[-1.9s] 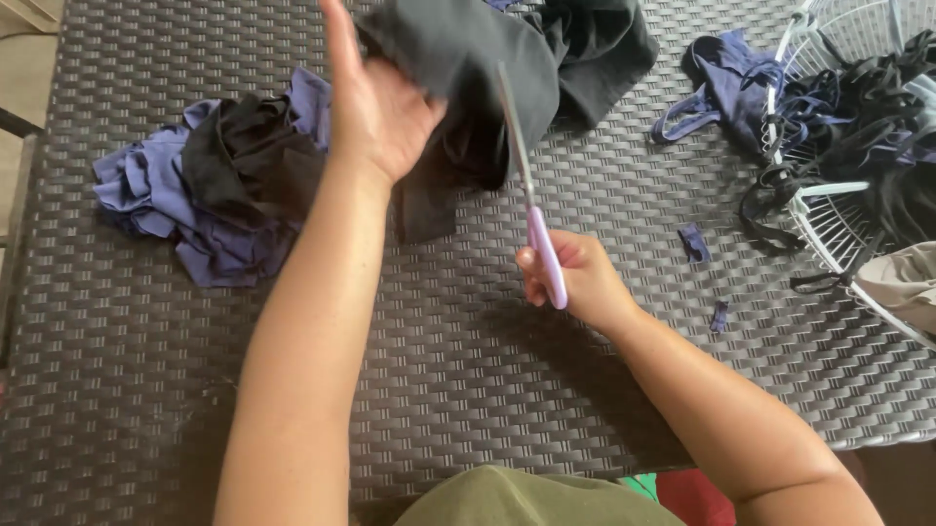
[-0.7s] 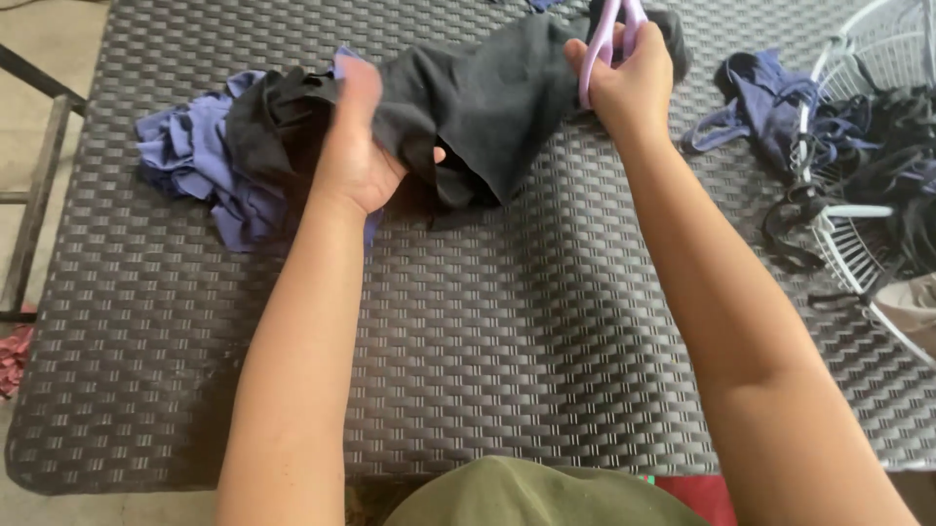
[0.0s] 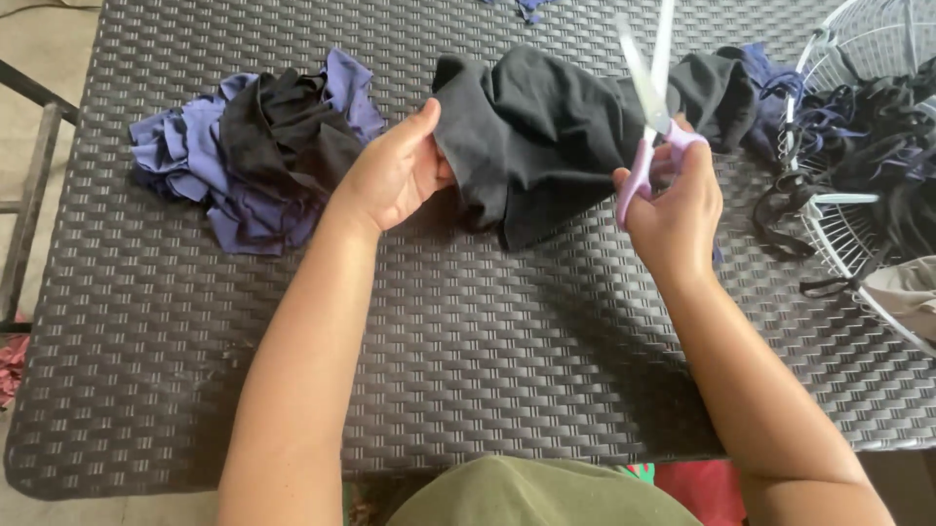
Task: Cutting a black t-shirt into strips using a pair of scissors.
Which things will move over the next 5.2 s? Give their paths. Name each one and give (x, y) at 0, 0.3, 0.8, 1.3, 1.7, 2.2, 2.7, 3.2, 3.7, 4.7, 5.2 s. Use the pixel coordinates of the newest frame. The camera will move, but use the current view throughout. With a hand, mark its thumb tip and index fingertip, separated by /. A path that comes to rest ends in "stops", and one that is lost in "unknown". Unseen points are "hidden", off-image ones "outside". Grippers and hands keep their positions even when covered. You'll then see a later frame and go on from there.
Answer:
scissors with lilac handles: (657, 126) (565, 173) (559, 168) (539, 258) (528, 263) (526, 255) (523, 254) (521, 257) (526, 261) (537, 232) (524, 255)
black t-shirt: (570, 129) (590, 123) (582, 124) (564, 131) (567, 132) (572, 131) (567, 131) (570, 133) (556, 131) (580, 139) (564, 139)
left hand: (433, 104)/(475, 130) (462, 159)/(483, 117) (452, 129)/(480, 131) (420, 101)/(450, 104) (436, 140)/(439, 91) (464, 188)/(457, 107) (462, 201)/(454, 115) (409, 137)/(457, 130) (385, 101)/(432, 102) (459, 204)/(486, 122) (429, 132)/(439, 102)
right hand: (618, 175)/(666, 150) (532, 235)/(545, 216) (511, 248)/(520, 200) (526, 342)/(518, 315) (543, 297)/(526, 328) (539, 296)/(515, 325) (528, 298)/(529, 324) (527, 301)/(526, 324) (527, 313)/(530, 329) (543, 280)/(541, 305) (526, 302)/(536, 323)

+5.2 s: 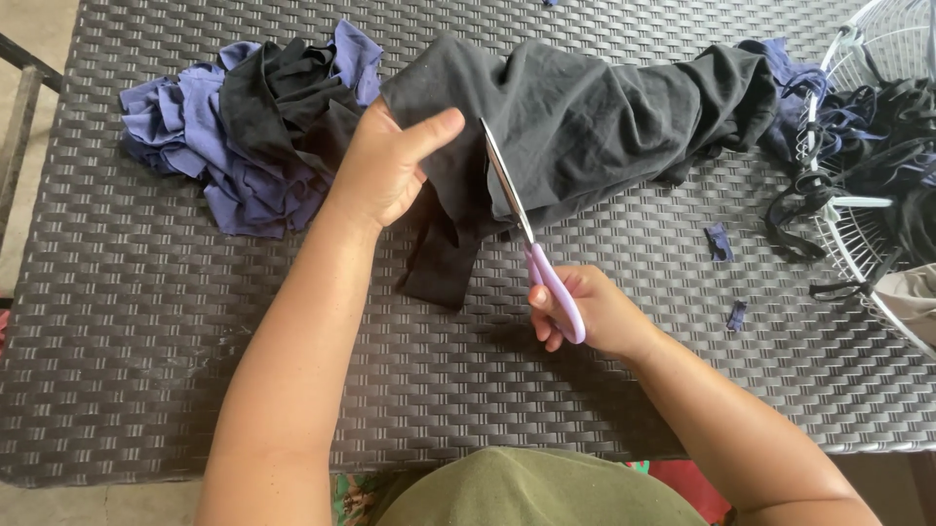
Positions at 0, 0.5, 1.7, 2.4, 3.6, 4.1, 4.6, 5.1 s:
scissors with lilac handles: (531, 243) (535, 230) (545, 217) (545, 216) (558, 180) (622, 112) (693, 77) (874, 56)
black t-shirt: (585, 123) (590, 121) (604, 122) (604, 124) (619, 130) (604, 124) (618, 117) (628, 72)
black fabric strip: hidden hidden hidden hidden (451, 219) (400, 156) (279, 69) (279, 69)
left hand: (445, 107)/(456, 75) (486, 148)/(485, 98) (504, 152)/(504, 138) (495, 148)/(494, 79) (501, 171)/(514, 123) (390, 144)/(384, 121) (456, 134)/(437, 45) outside
right hand: (531, 290)/(539, 311) (534, 278)/(536, 302) (552, 267)/(549, 294) (555, 268)/(550, 291) (551, 238)/(539, 258) (582, 150)/(594, 144) (663, 132)/(707, 104) (792, 41)/(824, 62)

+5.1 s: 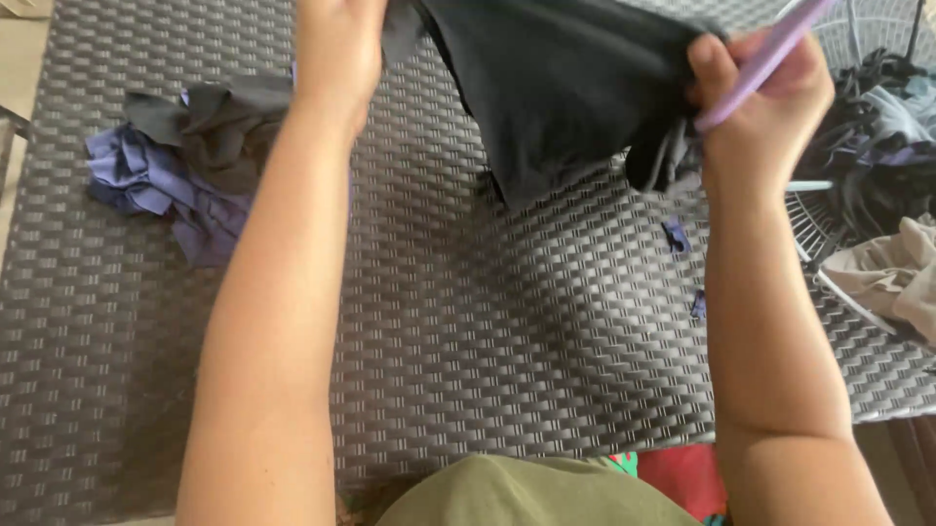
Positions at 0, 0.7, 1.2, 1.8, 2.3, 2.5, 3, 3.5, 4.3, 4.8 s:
scissors with lilac handles: (772, 56) (636, 71) (591, 84) outside (548, 115) (538, 115) (494, 160) (555, 129) (509, 160) (497, 137)
black t-shirt: (563, 88) (519, 90) (483, 102) (578, 39) (537, 96) (537, 96) (535, 108) (533, 101) (533, 115) (536, 113)
left hand: outside (402, 62)/(397, 76) (457, 167)/(437, 119) unknown
right hand: (701, 49)/(731, 65) (631, 112)/(641, 106) (561, 144)/(588, 110) outside/(736, 9) (514, 168)/(521, 152) (519, 173)/(529, 158) (496, 197)/(508, 178) (520, 187)/(535, 169) (501, 212)/(504, 194) (490, 213)/(490, 201)

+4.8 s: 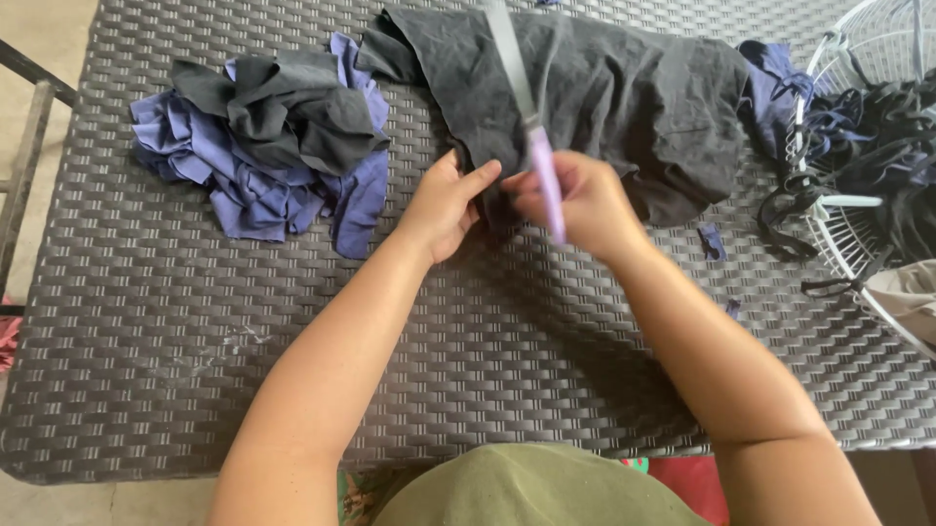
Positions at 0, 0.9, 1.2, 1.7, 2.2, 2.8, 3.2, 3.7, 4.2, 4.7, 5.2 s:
scissors with lilac handles: (534, 131) (542, 150) (612, 186) (628, 179) (620, 181) (558, 247) (544, 257) (547, 260) (543, 265) (549, 263) (558, 247)
black t-shirt: (578, 110) (585, 110) (578, 108) (570, 112) (577, 117) (596, 96) (589, 98) stops
left hand: (491, 155)/(495, 156) (489, 157)/(497, 162) (482, 143)/(508, 148) (483, 145)/(535, 142) (503, 162)/(530, 167) (504, 105)/(511, 110) (485, 116)/(510, 119) (487, 178)/(503, 147) (494, 153)/(500, 151) (462, 124)/(483, 140) (496, 159)/(501, 122)
right hand: (519, 209)/(520, 197) (525, 212)/(534, 194) (542, 225)/(544, 223) (559, 214)/(575, 213) (554, 222)/(575, 216) (577, 290)/(533, 314) (555, 291)/(537, 325) (557, 294)/(542, 328) (554, 291)/(539, 326) (556, 292)/(544, 328) (570, 277)/(539, 315)

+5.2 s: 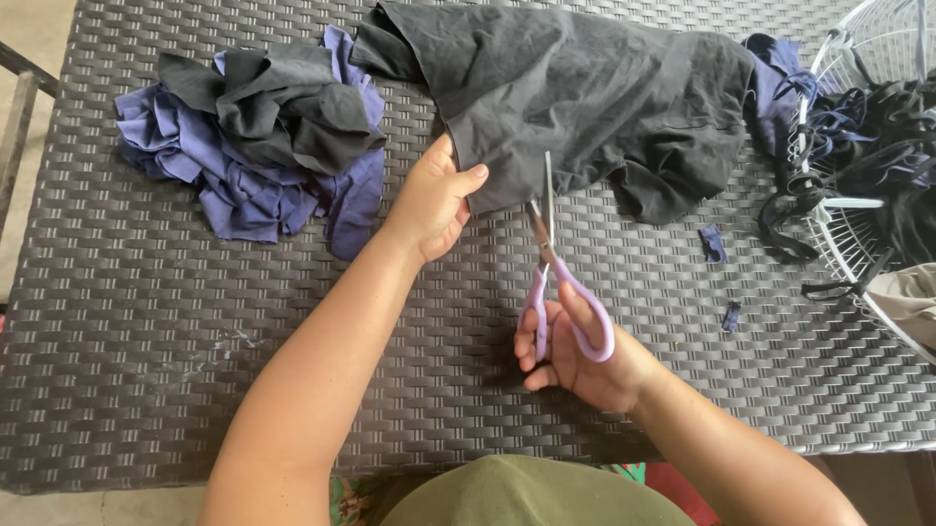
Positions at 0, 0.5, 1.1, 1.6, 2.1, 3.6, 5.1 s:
scissors with lilac handles: (550, 257) (551, 263) (543, 264) (653, 155) (668, 140) (608, 248) (556, 279)
left hand: (487, 166)/(493, 127) (473, 181)/(487, 114) (467, 166)/(480, 140) (470, 138)/(470, 159) (463, 147)/(470, 150) (476, 148)/(490, 144) (487, 199)/(494, 115)
right hand: (562, 287)/(531, 326) (570, 291)/(548, 324) (564, 297)/(544, 331) (618, 208)/(631, 201) (663, 174)/(676, 176) (624, 298)/(599, 300) (569, 315)/(552, 345)

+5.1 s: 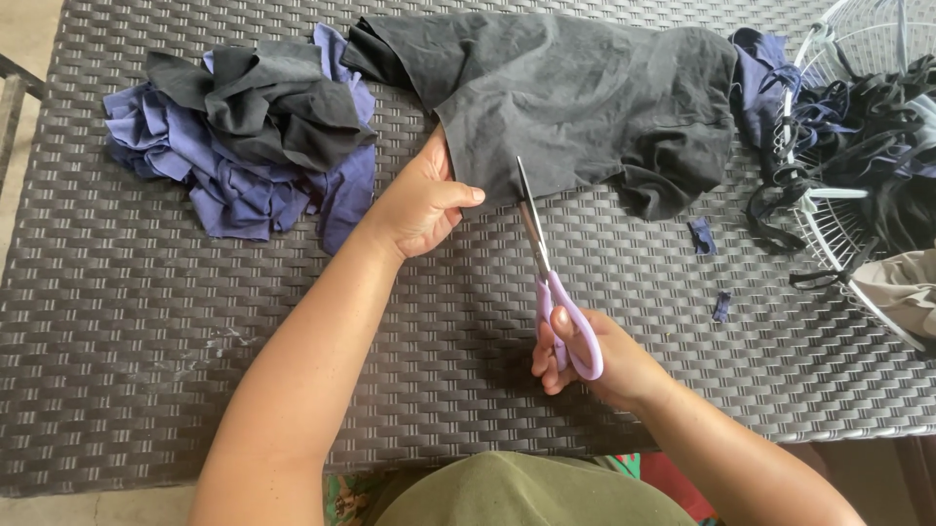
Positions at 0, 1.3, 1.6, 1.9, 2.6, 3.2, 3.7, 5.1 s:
scissors with lilac handles: (546, 275) (544, 276) (541, 263) (546, 271) (524, 117) (530, 110) (638, 155) (550, 262)
left hand: (475, 196)/(482, 111) (490, 208)/(482, 117) (491, 212)/(486, 123) (488, 209)/(476, 117) (487, 168)/(496, 174) (514, 209)/(498, 192) (496, 159)/(526, 171) (483, 163)/(526, 169)
right hand: (558, 310)/(543, 341) (553, 306)/(549, 343) (553, 292)/(547, 331) (565, 298)/(551, 334) (490, 186)/(510, 170) (511, 186)/(523, 168) (603, 204)/(600, 201) (561, 303)/(546, 334)

